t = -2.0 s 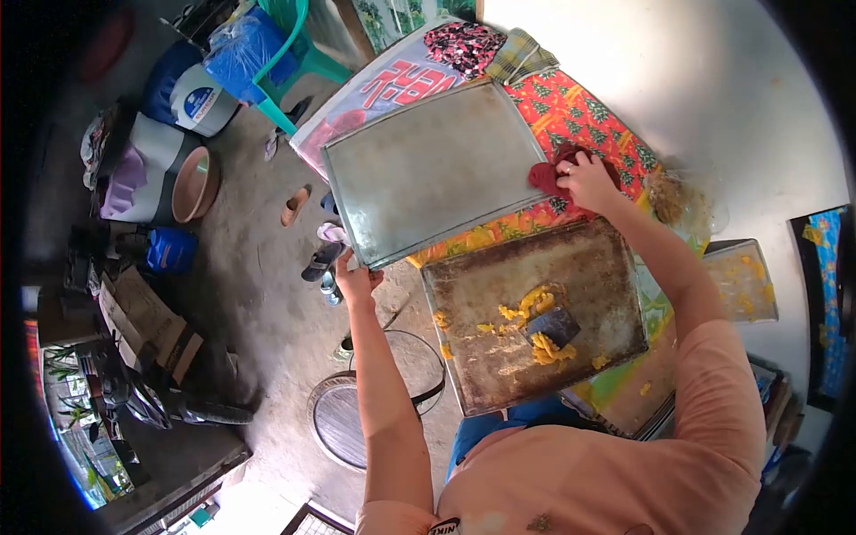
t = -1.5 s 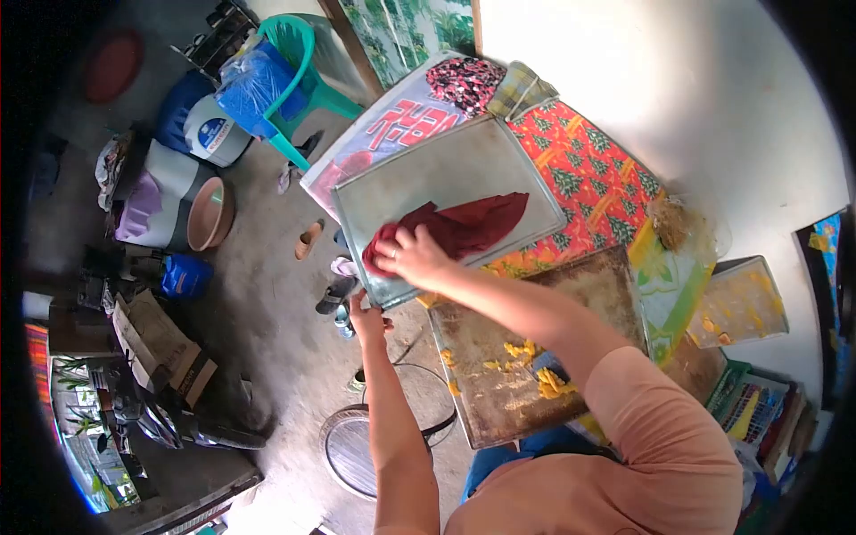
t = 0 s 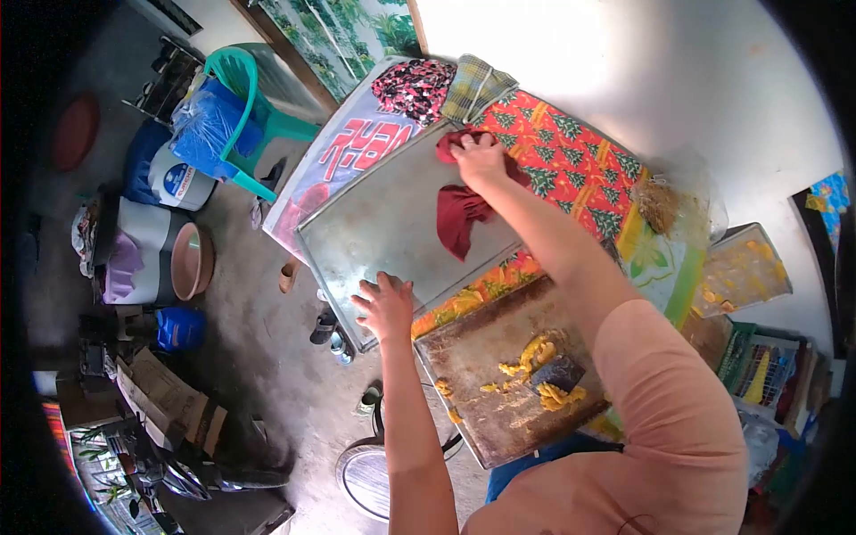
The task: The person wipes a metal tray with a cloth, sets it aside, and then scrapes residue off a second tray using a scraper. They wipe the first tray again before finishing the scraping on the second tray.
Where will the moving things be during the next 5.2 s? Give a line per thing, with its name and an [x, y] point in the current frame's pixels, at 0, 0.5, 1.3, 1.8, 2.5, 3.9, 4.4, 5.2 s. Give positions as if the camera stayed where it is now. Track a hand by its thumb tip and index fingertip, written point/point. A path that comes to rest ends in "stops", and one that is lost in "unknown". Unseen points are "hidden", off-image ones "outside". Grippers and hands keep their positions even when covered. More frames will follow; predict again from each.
dark red cloth: [468, 194] [549, 234] [600, 186] stops
flat metal scraper: [558, 373] [558, 373] [558, 373] [559, 355] [565, 309] [632, 362] [622, 362] [582, 366]
brown stained baking tray: [515, 368] [515, 368] [515, 368] [551, 362] stops
left hand: [410, 289]/[381, 277] [411, 289]/[385, 281] [445, 428]/[423, 416] [473, 441]/[450, 420] [473, 443]/[444, 416] [479, 448]/[453, 419] [480, 444]/[451, 417] [488, 442]/[460, 415]
right hand: [462, 159]/[455, 149] [564, 231]/[550, 229] [581, 322]/[582, 296] [577, 357]/[577, 342] [568, 318]/[581, 296] [636, 365]/[654, 352] [622, 360]/[638, 351] [586, 375]/[605, 361]

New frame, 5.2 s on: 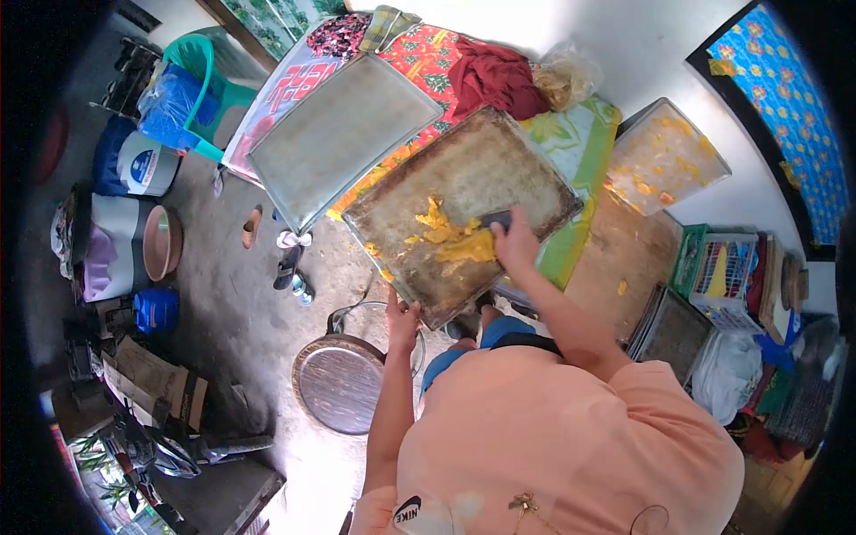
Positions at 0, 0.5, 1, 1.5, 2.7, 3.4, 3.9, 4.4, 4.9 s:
flat metal scraper: [495, 222] [480, 218] [440, 185] [412, 169] [352, 214] [373, 228] [391, 189] [454, 163] [454, 216]
yellow food residue: [456, 239] [440, 245] [435, 241] [428, 236] [428, 236] [428, 236] [428, 236] [428, 236] [440, 248]
left hand: [418, 307]/[389, 284] [417, 307]/[389, 284] [418, 306]/[388, 282] [417, 307]/[387, 285] [413, 304]/[402, 293] [406, 301]/[397, 292] [405, 301]/[396, 290] [399, 284]/[367, 257] [420, 267]/[384, 251]
right hand: [497, 225]/[515, 212] [480, 222]/[496, 206] [442, 191]/[446, 170] [406, 168]/[401, 147] [361, 223]/[336, 215] [382, 236]/[368, 230] [395, 196]/[380, 186] [450, 160]/[448, 139] [459, 216]/[459, 195]

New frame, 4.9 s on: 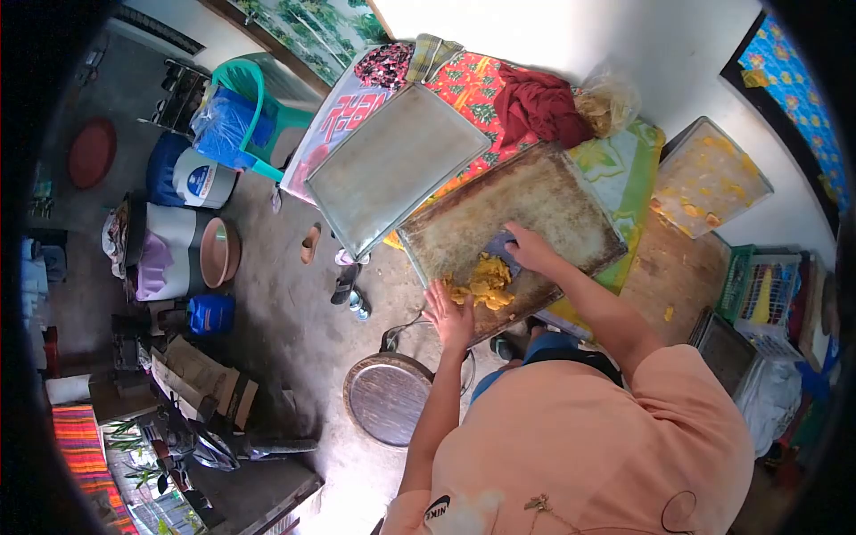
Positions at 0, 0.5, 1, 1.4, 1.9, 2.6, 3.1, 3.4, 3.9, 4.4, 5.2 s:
flat metal scraper: [502, 249] [523, 285] [512, 282] [508, 279] [532, 270] [508, 257] [538, 253] [578, 243] [622, 222] [662, 125] [615, 80]
yellow food residue: [486, 281] [489, 285] [486, 278] [485, 274] [502, 270] [494, 261] [525, 257] [566, 240] [610, 207] [650, 100] [620, 88]
left hand: [469, 296]/[435, 280] [484, 301]/[457, 284] [498, 294]/[470, 276] [509, 302]/[479, 282] [464, 284]/[441, 267] [496, 273]/[472, 254] [468, 254]/[443, 234] [540, 162]/[534, 135] [618, 89]/[609, 81] [600, 90]/[593, 94] [592, 65]/[594, 70]
right hand: [507, 248]/[507, 227] [534, 283]/[541, 266] [515, 283]/[521, 270] [511, 282]/[517, 266] [536, 269]/[540, 256] [510, 260]/[513, 245] [543, 252]/[543, 240] [585, 240]/[582, 227] [625, 217]/[622, 208] [666, 118]/[661, 112] [633, 96]/[625, 78]

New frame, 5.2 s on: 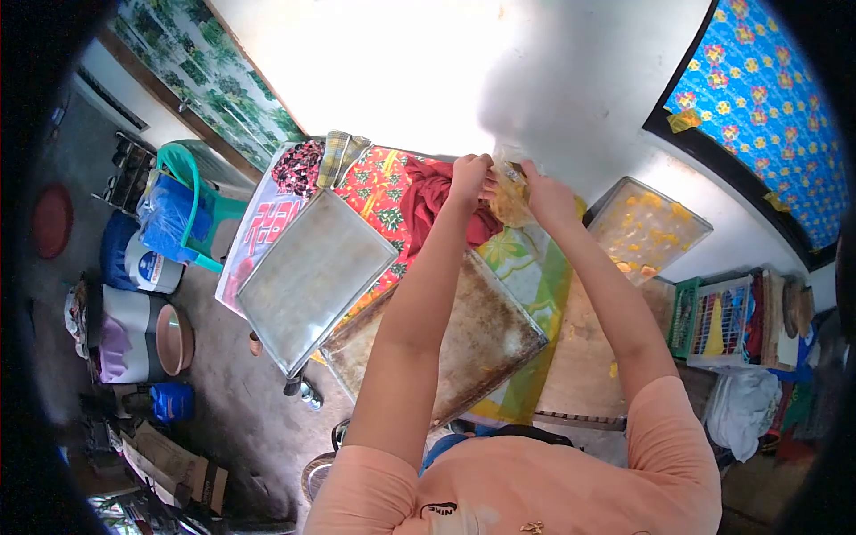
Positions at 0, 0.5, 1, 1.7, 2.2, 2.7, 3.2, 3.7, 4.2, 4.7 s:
flat metal scraper: [515, 173] [519, 181] [522, 183] [530, 178] [565, 183] [522, 316] [474, 355] [421, 371] [418, 343] [394, 343]
left hand: [489, 161]/[492, 165] [497, 170]/[500, 172] [508, 171]/[505, 169] [515, 180]/[513, 179] [440, 201]/[430, 193] [355, 402]/[333, 391] [381, 425]/[358, 406] stops
right hand: [536, 187]/[527, 167] [526, 191]/[524, 170] [527, 185]/[527, 165] [537, 182]/[541, 164] [583, 189]/[588, 166] [520, 319]/[539, 293] [471, 364]/[491, 343] [426, 373]/[438, 351] [419, 352]/[431, 331] [398, 353]/[399, 330]

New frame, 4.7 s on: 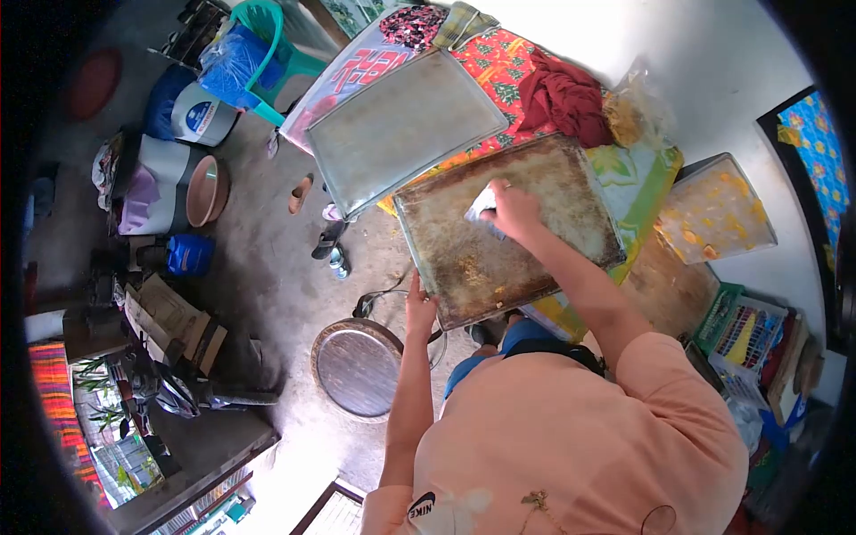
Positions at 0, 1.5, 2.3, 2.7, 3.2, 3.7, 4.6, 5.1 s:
flat metal scraper: [483, 207] [538, 150] [519, 188] [597, 148] [560, 182] [557, 190] [581, 216] [585, 218]
right hand: [484, 219]/[494, 195] [549, 156]/[558, 131] [520, 202]/[531, 174] [590, 159]/[610, 140] [557, 194]/[577, 169] [556, 199]/[574, 181] [576, 229]/[596, 210] [570, 229]/[592, 213]

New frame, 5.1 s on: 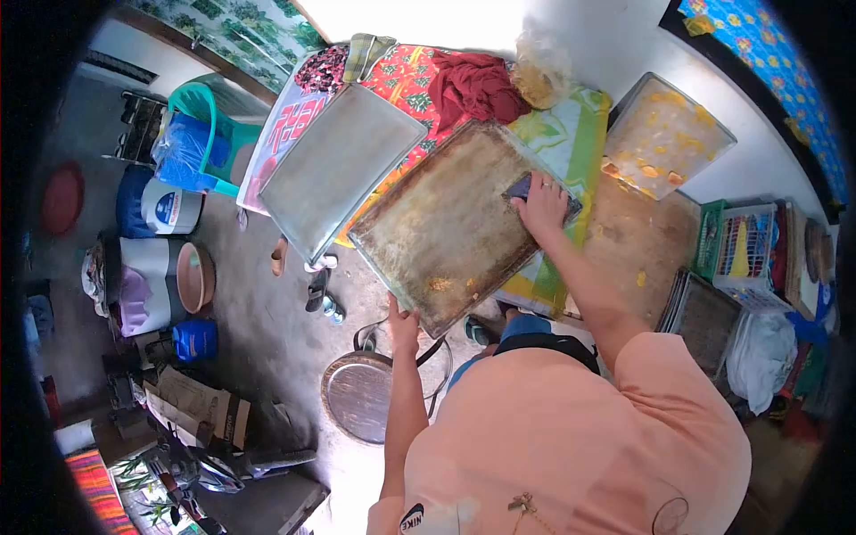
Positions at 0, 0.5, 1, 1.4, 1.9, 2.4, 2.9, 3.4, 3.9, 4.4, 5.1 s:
flat metal scraper: [520, 189] [570, 181] [555, 191] [530, 211] [545, 196] [474, 251] [504, 130] [455, 132] [389, 201] [357, 200] [363, 223]
right hand: [509, 205]/[526, 182] [560, 192]/[590, 171] [545, 201]/[576, 178] [522, 220]/[552, 195] [534, 208]/[567, 178] [470, 268]/[490, 229] [497, 143]/[517, 115] [460, 145]/[467, 112] [399, 212]/[387, 177] [367, 214]/[355, 184] [378, 238]/[354, 209]

